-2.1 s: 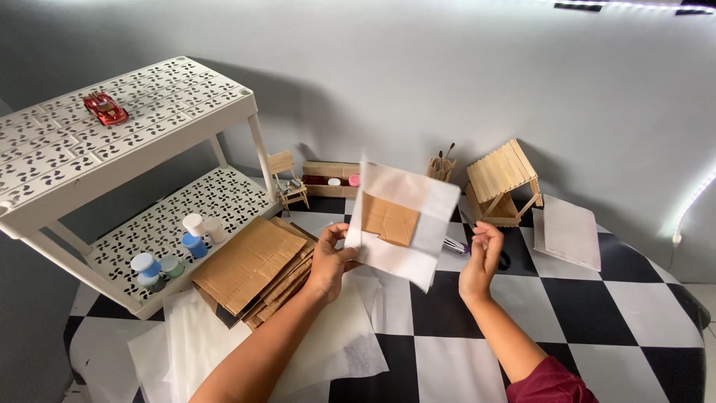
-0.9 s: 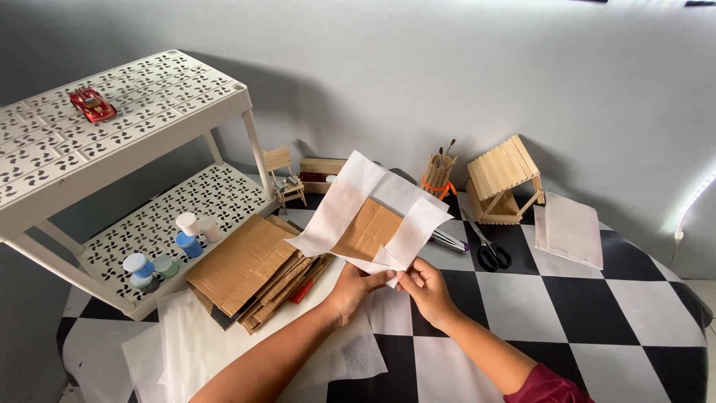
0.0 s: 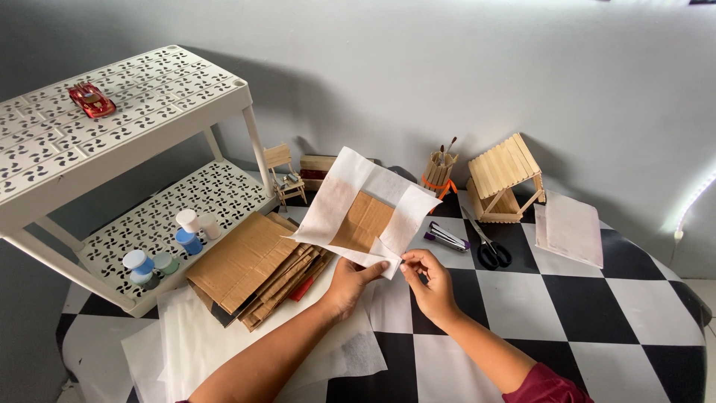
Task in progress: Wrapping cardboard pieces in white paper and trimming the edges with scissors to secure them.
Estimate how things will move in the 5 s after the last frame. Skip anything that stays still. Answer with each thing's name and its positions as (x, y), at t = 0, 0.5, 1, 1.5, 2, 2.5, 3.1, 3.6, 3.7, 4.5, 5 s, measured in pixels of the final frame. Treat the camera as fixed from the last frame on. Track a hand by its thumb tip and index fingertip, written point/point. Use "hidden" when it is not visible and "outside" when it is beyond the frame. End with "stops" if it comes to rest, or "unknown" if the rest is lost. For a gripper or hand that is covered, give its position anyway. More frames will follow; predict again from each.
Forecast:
cardboard piece wrapped in white paper: (365, 216) (372, 221) (372, 220) (365, 211) (357, 214) (362, 215) (403, 210) (407, 219) (405, 221) (392, 238) (391, 239)
small purple stapler: (446, 236) (446, 236) (446, 236) (434, 234) (421, 250) (415, 262) (451, 256) (464, 248) (464, 248) (445, 248) (444, 249)
left hand: (395, 262)/(385, 247) (401, 271)/(386, 248) (400, 271)/(380, 246) (385, 255)/(378, 246) (382, 253)/(368, 236) (386, 260)/(368, 237) (370, 246)/(341, 223) (383, 262)/(378, 259) (381, 263)/(380, 261) (378, 278)/(377, 277) (378, 277)/(382, 276)
right hand: (402, 265)/(403, 258) (398, 265)/(402, 265) (399, 266)/(400, 273) (430, 239)/(434, 226) (416, 253)/(420, 239) (399, 268)/(401, 260) (436, 246)/(439, 246) (447, 244)/(452, 243) (447, 245)/(451, 245) (435, 263)/(439, 267) (435, 264)/(440, 269)

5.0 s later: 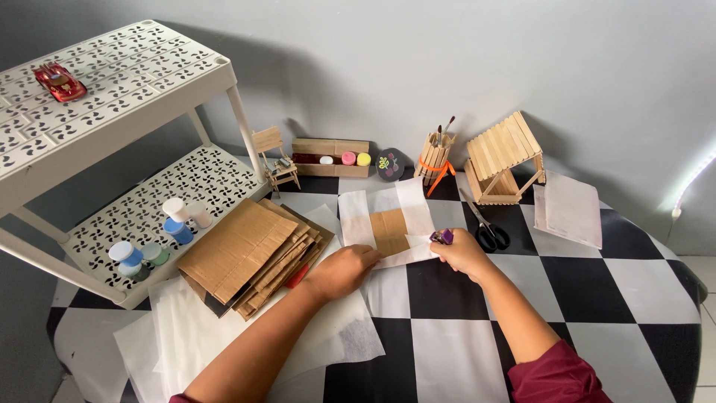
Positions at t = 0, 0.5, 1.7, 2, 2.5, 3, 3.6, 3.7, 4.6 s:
cardboard piece wrapped in white paper: (387, 225) (387, 224) (388, 206) (391, 205) (396, 197) (394, 197) (389, 198) (395, 202) (396, 192)
small purple stapler: (442, 237) (442, 238) (452, 236) (455, 233) (455, 233) (451, 234) (447, 236) (426, 251) (409, 259)
left hand: (375, 265)/(378, 264) (373, 261)/(375, 240) (377, 243)/(366, 240) (374, 243)/(372, 233) (369, 238)/(360, 240) (361, 229)/(347, 214) (364, 231)/(359, 221) (375, 234)/(366, 224) (360, 229)/(365, 219)
right hand: (432, 249)/(438, 254) (432, 249)/(439, 255) (435, 232)/(437, 233) (438, 229)/(439, 229) (438, 226)/(442, 228) (433, 230)/(438, 233) (434, 227)/(435, 214) (416, 243)/(413, 231) (405, 243)/(401, 250)

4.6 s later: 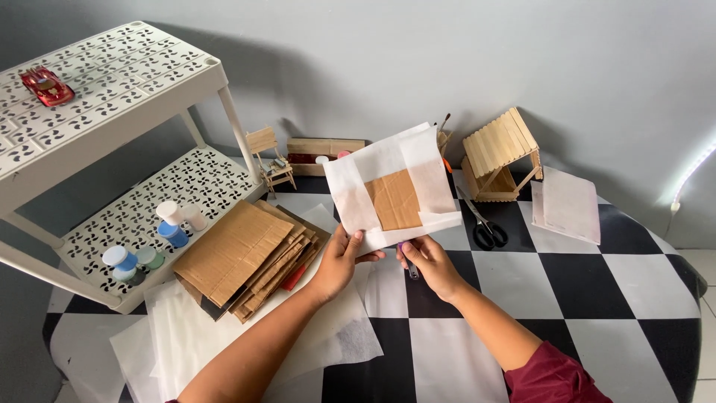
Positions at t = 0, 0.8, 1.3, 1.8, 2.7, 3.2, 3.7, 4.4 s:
cardboard piece wrapped in white paper: (394, 191) (398, 195) (393, 191) (382, 193) (359, 207) (355, 203) (366, 209) (370, 196)
small purple stapler: (408, 259) (413, 260) (415, 259) (459, 226) (423, 252) (414, 259) (407, 265) (416, 275)
left hand: (358, 229)/(363, 219) (364, 233)/(368, 221) (361, 230)/(366, 222) (350, 223)/(352, 220) (382, 254)/(369, 233) (381, 251)/(369, 229) (384, 251)/(367, 228) (390, 260)/(384, 241)
right hand: (404, 243)/(400, 250) (406, 235)/(401, 254) (409, 238)/(400, 241) (433, 221)/(437, 206) (401, 244)/(404, 244) (392, 257)/(394, 254) (390, 260)/(393, 264) (396, 255)/(392, 256)

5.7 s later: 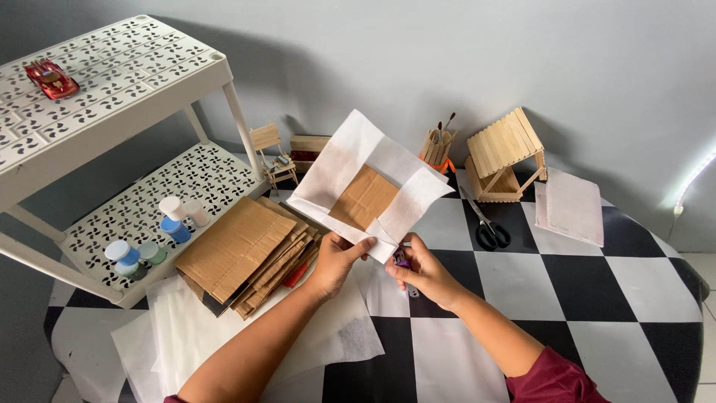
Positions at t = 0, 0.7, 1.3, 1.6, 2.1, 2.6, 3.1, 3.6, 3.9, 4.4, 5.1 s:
cardboard piece wrapped in white paper: (367, 190) (392, 205) (393, 207) (391, 207) (369, 195) (387, 188) (400, 185) (398, 193) (392, 188) (344, 194) (359, 212)
small purple stapler: (405, 270) (406, 278) (406, 280) (407, 281) (421, 272) (441, 250) (453, 243) (460, 233) (453, 247) (396, 282) (390, 281)
left hand: (378, 242)/(372, 241) (394, 257)/(387, 250) (393, 260)/(389, 250) (394, 257)/(386, 252) (381, 246)/(375, 245) (361, 228)/(349, 213) (366, 230)/(358, 233) (371, 235)/(361, 229) (375, 237)/(366, 225) (387, 243)/(369, 226) (402, 250)/(393, 254)
right hand: (388, 269)/(390, 245) (383, 267)/(391, 274) (383, 269)/(391, 279) (386, 268)/(396, 284) (402, 251)/(392, 250) (427, 231)/(426, 226) (443, 222)/(443, 218) (446, 219)/(450, 208) (452, 214)/(456, 199) (384, 266)/(377, 257) (382, 263)/(384, 253)

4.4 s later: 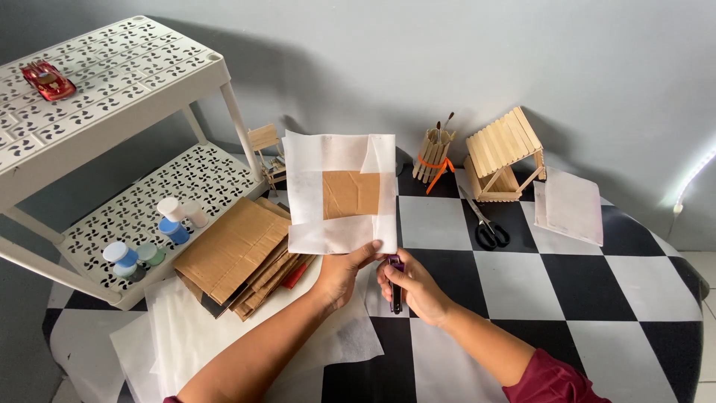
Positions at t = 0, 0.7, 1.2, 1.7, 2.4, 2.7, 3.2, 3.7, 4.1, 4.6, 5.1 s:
cardboard piece wrapped in white paper: (343, 194) (358, 212) (356, 208) (341, 202) (349, 209) (345, 204) (354, 209) (357, 214) (345, 201) (391, 191) (400, 218)
small purple stapler: (396, 282) (390, 281) (390, 285) (400, 276) (411, 279) (393, 282) (395, 282) (395, 284) (399, 280) (455, 244) (458, 244)
left hand: (387, 243)/(369, 226) (402, 250)/(393, 254) (399, 252)/(391, 261) (389, 234)/(376, 244) (402, 249)/(387, 256) (400, 247)/(390, 257) (400, 249)/(393, 256) (398, 252)/(391, 263) (386, 240)/(377, 248) (370, 233)/(364, 230) (357, 247)/(341, 217)
right hand: (384, 266)/(377, 257) (382, 263)/(384, 253) (381, 262)/(381, 262) (408, 250)/(391, 245) (394, 261)/(396, 260) (386, 267)/(384, 249) (390, 259)/(388, 250) (394, 256)/(389, 250) (402, 254)/(388, 249) (442, 226)/(441, 227) (455, 215)/(457, 209)

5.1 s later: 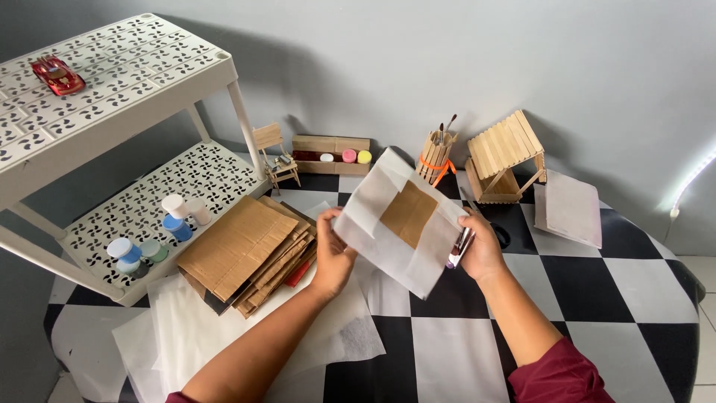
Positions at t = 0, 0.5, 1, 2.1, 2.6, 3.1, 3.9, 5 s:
cardboard piece wrapped in white paper: (403, 219) (423, 234) (379, 193) (419, 259) (412, 256) (414, 260) (410, 259) (418, 273)
small purple stapler: (460, 246) (485, 249) (428, 235) hidden hidden (436, 218) stops
left hand: (360, 247)/(344, 217) (365, 249)/(385, 229) (358, 236)/(325, 209) (378, 248)/(357, 203) (375, 234)/(375, 223) (376, 235)/(384, 231) (372, 234)/(382, 235) (385, 255)/(392, 255)
right hand: (457, 217)/(459, 211) (467, 200)/(458, 211) (423, 245)/(426, 215) (452, 220)/(458, 216) (451, 234)/(449, 216) (446, 237)/(446, 231) (450, 238)/(443, 233) (465, 221)/(445, 243)

